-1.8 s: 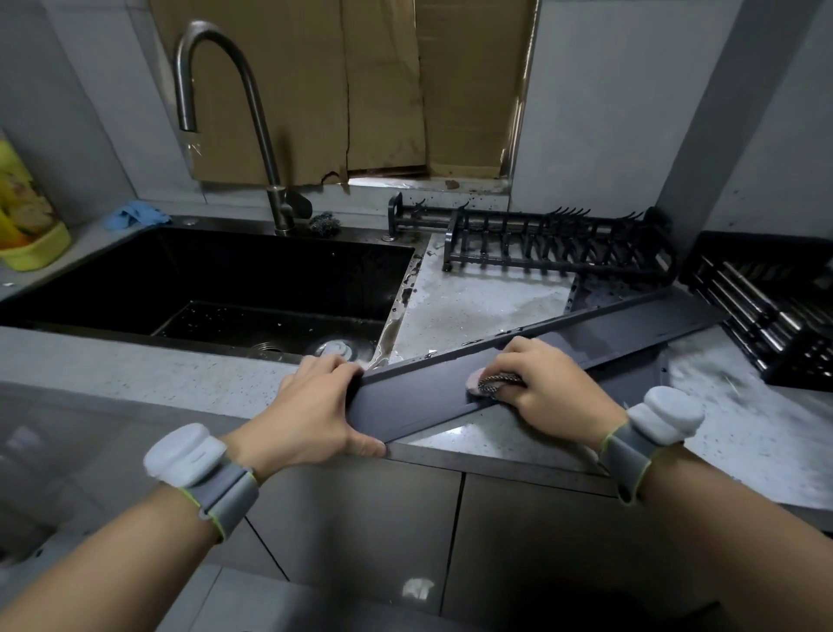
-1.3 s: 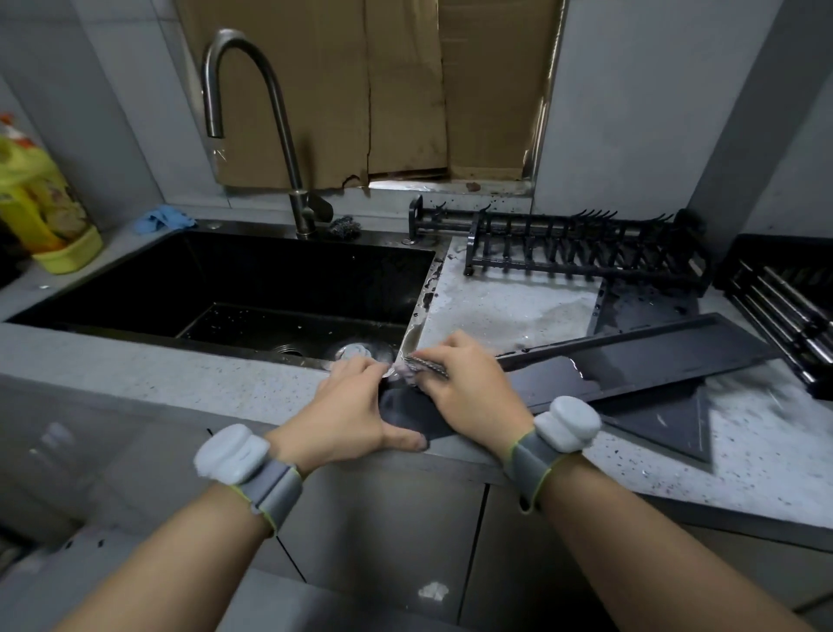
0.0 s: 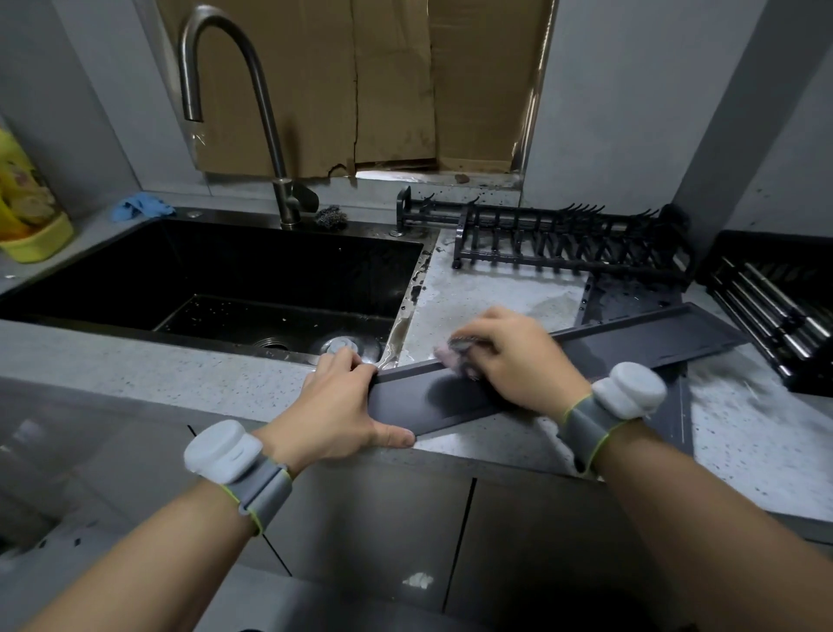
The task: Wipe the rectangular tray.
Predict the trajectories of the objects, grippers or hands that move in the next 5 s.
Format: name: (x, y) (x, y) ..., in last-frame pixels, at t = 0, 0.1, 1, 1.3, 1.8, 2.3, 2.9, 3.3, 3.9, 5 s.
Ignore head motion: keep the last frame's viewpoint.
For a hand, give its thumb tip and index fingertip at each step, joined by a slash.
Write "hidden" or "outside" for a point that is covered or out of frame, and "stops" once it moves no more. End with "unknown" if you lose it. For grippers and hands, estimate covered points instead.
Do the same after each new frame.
long gray rectangular tray: (560, 365) (562, 365) (562, 362) (549, 367) (485, 373) (480, 377) (480, 374) (478, 372) stops
gray mesh dishcloth: (458, 357) (424, 392) (487, 366) (475, 356) (419, 394) (467, 399) (456, 377) (425, 389) (442, 369) (459, 353)
left hand: (421, 436)/(385, 373) (421, 437)/(385, 372) (422, 436)/(385, 373) (400, 437)/(368, 369) (405, 428)/(383, 338) (420, 426)/(394, 344) (422, 427)/(398, 353) stops
right hand: (467, 345)/(450, 342) (442, 384)/(421, 379) (482, 361)/(471, 355) (477, 348)/(467, 341) (421, 386)/(407, 386) (458, 387)/(458, 395) (441, 361)/(448, 350) (415, 385)/(428, 383) (457, 363)/(446, 362) (467, 341)/(460, 345)

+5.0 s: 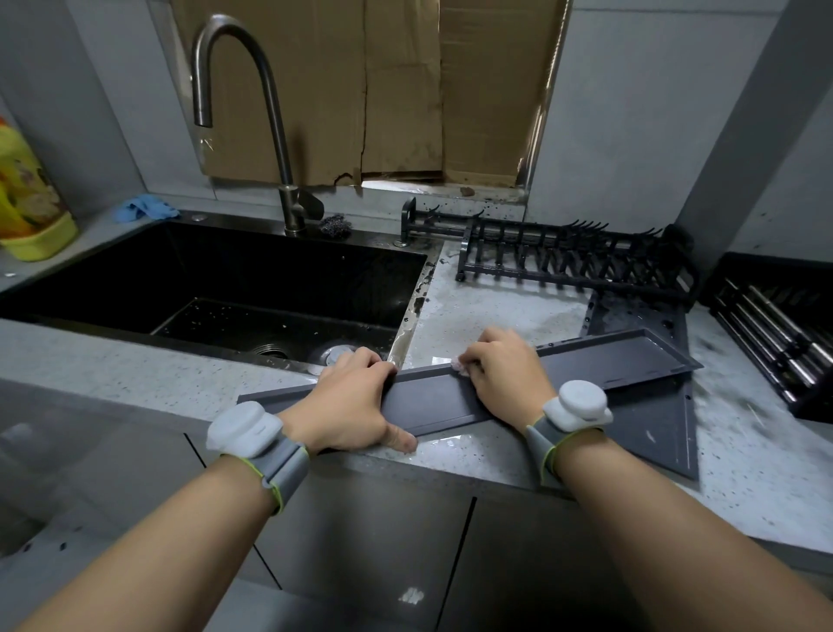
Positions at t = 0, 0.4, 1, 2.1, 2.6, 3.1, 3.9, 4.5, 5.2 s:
long gray rectangular tray: (475, 388) (474, 389) (470, 396) (473, 394) (438, 404) (433, 402) (427, 404) (359, 396) (355, 396)
gray mesh dishcloth: (461, 367) (466, 373) (508, 362) (504, 395) (456, 402) (403, 422) (437, 418) (386, 418) (378, 415)
left hand: (423, 444)/(401, 368) (423, 444)/(402, 366) (423, 441)/(401, 365) (421, 445)/(398, 364) (363, 455)/(357, 372) (408, 454)/(396, 363) (404, 446)/(396, 361) (336, 443)/(343, 350) (375, 433)/(378, 356)
right hand: (469, 355)/(462, 359) (472, 361)/(464, 364) (496, 325)/(490, 325) (514, 384)/(495, 386) (469, 387)/(439, 396) (407, 421)/(391, 408) (433, 403)/(422, 402) (382, 405)/(374, 398) (385, 405)/(374, 407)

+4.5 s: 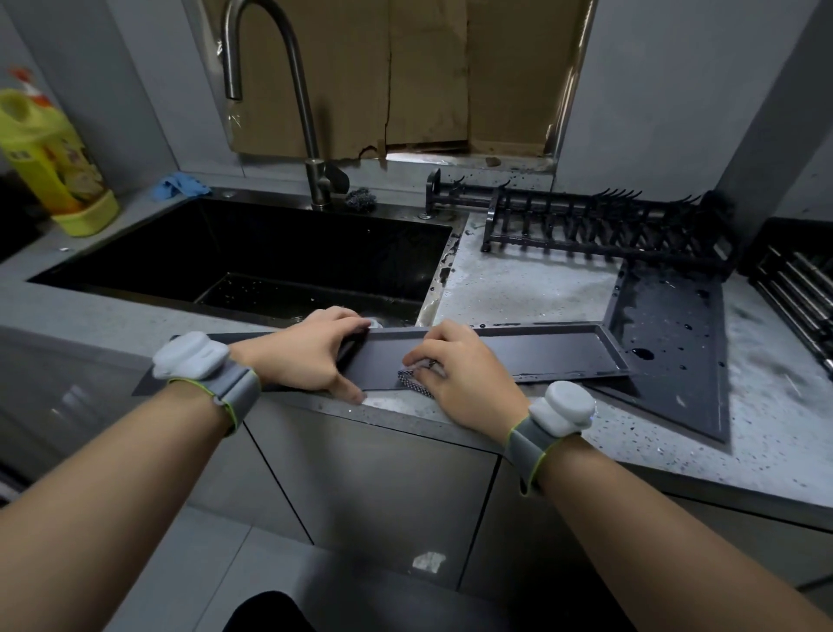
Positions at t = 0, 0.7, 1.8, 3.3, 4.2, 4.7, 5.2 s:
long gray rectangular tray: (388, 360) (384, 359) (387, 360) (386, 359) (388, 362) (339, 359) (337, 361)
gray mesh dishcloth: (415, 379) (408, 376) (491, 383) (446, 333) (469, 345) (523, 348) (457, 380)
left hand: (368, 402)/(372, 316) (404, 394)/(405, 322) (404, 396)/(405, 322) (405, 391)/(407, 318) (405, 394)/(405, 323) (344, 396)/(357, 325) (448, 385)/(437, 316)
right hand: (411, 366)/(403, 360) (413, 367)/(403, 368) (491, 372)/(480, 373) (453, 323)/(450, 324) (472, 332)/(473, 331) (511, 333)/(510, 333) (449, 370)/(446, 371)

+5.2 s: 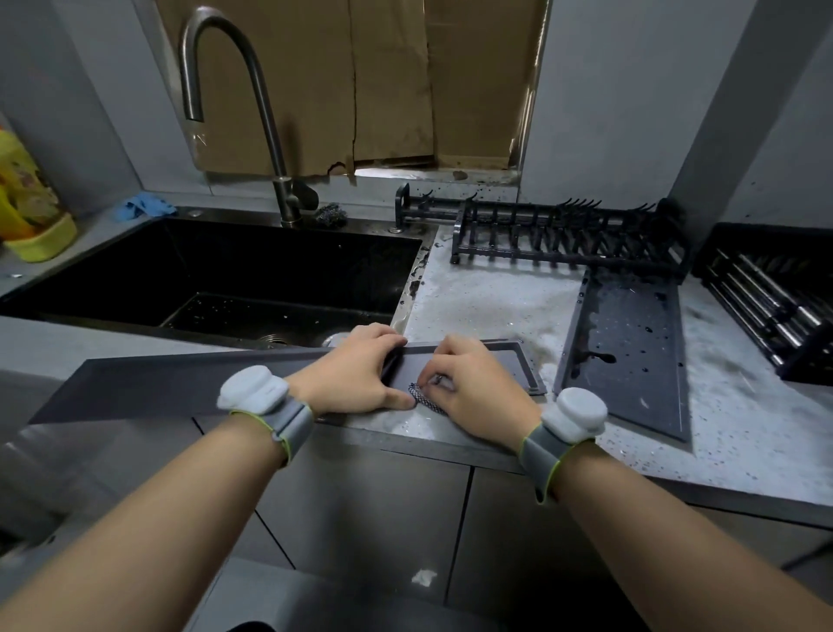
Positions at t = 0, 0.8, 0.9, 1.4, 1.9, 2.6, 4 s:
gray mesh dishcloth: (427, 394) (476, 387) (504, 375) (535, 374) (499, 358) (477, 387) (432, 352)
right hand: (419, 384)/(416, 386) (478, 376)/(474, 381) (497, 356)/(493, 361) (533, 356)/(536, 361) (498, 340)/(496, 344) (476, 382)/(470, 384) (443, 344)/(436, 344)

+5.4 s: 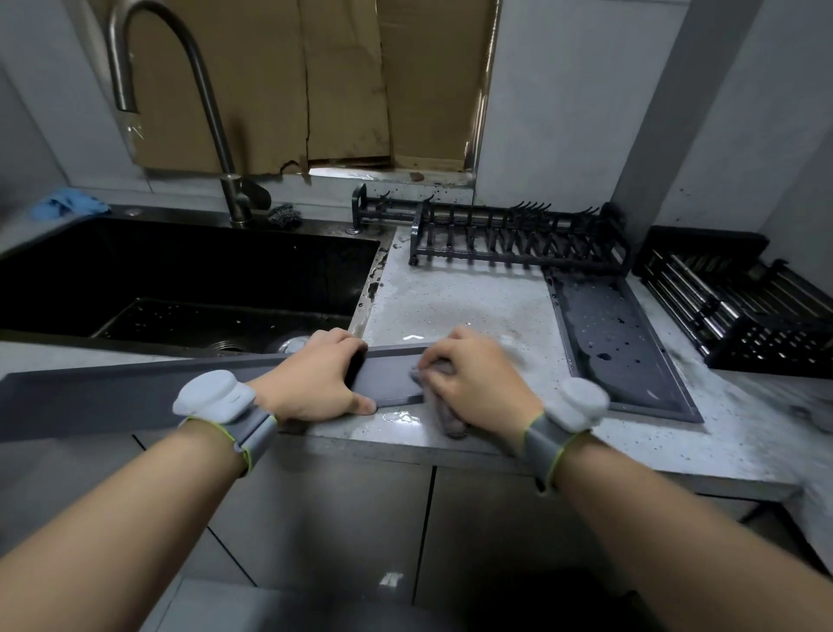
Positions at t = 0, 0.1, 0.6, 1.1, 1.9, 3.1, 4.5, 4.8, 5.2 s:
long gray rectangular tray: (254, 388) (249, 389) (259, 390) (255, 389) (403, 379) (451, 375) (434, 383) (436, 379) (439, 379)
gray mesh dishcloth: (441, 399) (388, 403) (495, 379) (440, 401) (532, 352) (448, 356) (338, 369) (251, 378) (187, 401)
left hand: (377, 403)/(367, 336) (377, 403)/(366, 336) (370, 398)/(361, 324) (322, 415)/(318, 335) (486, 398)/(461, 321) (322, 430)/(307, 354) (216, 412)/(178, 366) (165, 424)/(176, 368) (198, 437)/(163, 358)
right hand: (416, 367)/(414, 367) (374, 388)/(373, 384) (476, 346)/(470, 343) (427, 362)/(405, 359) (528, 320)/(521, 315) (452, 343)/(445, 333) (342, 339)/(334, 332) (251, 351)/(248, 345) (189, 409)/(175, 389)

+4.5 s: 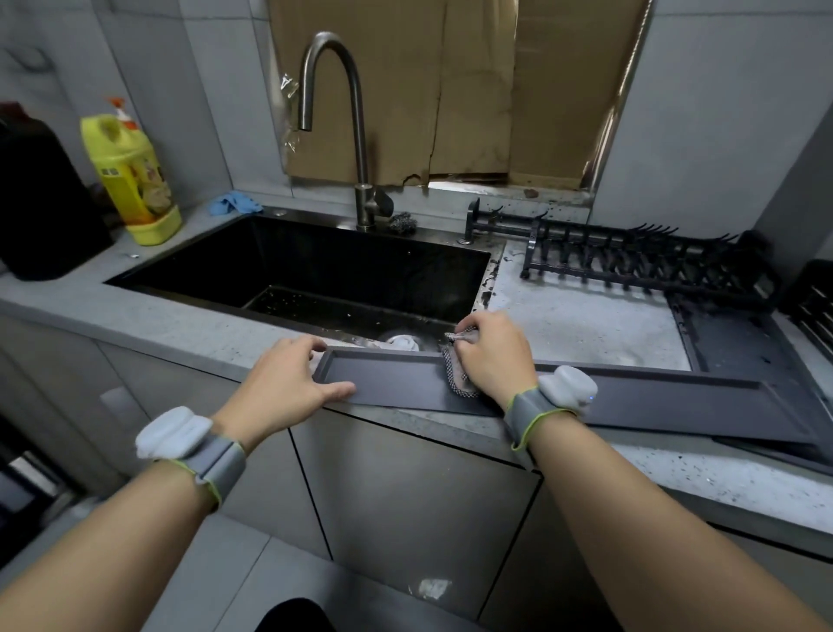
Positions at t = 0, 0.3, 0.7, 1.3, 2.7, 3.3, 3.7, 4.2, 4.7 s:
long gray rectangular tray: (553, 392) (556, 390) (559, 390) (554, 395) (568, 266) (487, 281) (483, 292) (474, 284) (453, 280)
gray mesh dishcloth: (457, 366) (380, 363) (333, 374) (631, 404) (740, 282) (704, 249) (655, 309) (681, 312) (730, 319)
left hand: (357, 387)/(327, 343) (315, 390)/(325, 345) (338, 405)/(317, 334) (524, 409)/(524, 360) (580, 330)/(636, 240) (554, 338)/(580, 245) (568, 342)/(587, 259) (533, 333)/(563, 253) (504, 331)/(525, 247)
right hand: (464, 339)/(456, 332) (384, 339)/(380, 334) (334, 380)/(325, 362) (641, 378)/(612, 391) (682, 254)/(697, 252) (696, 219)/(684, 188) (649, 269)/(638, 264) (674, 269)/(661, 258) (727, 283)/(716, 276)

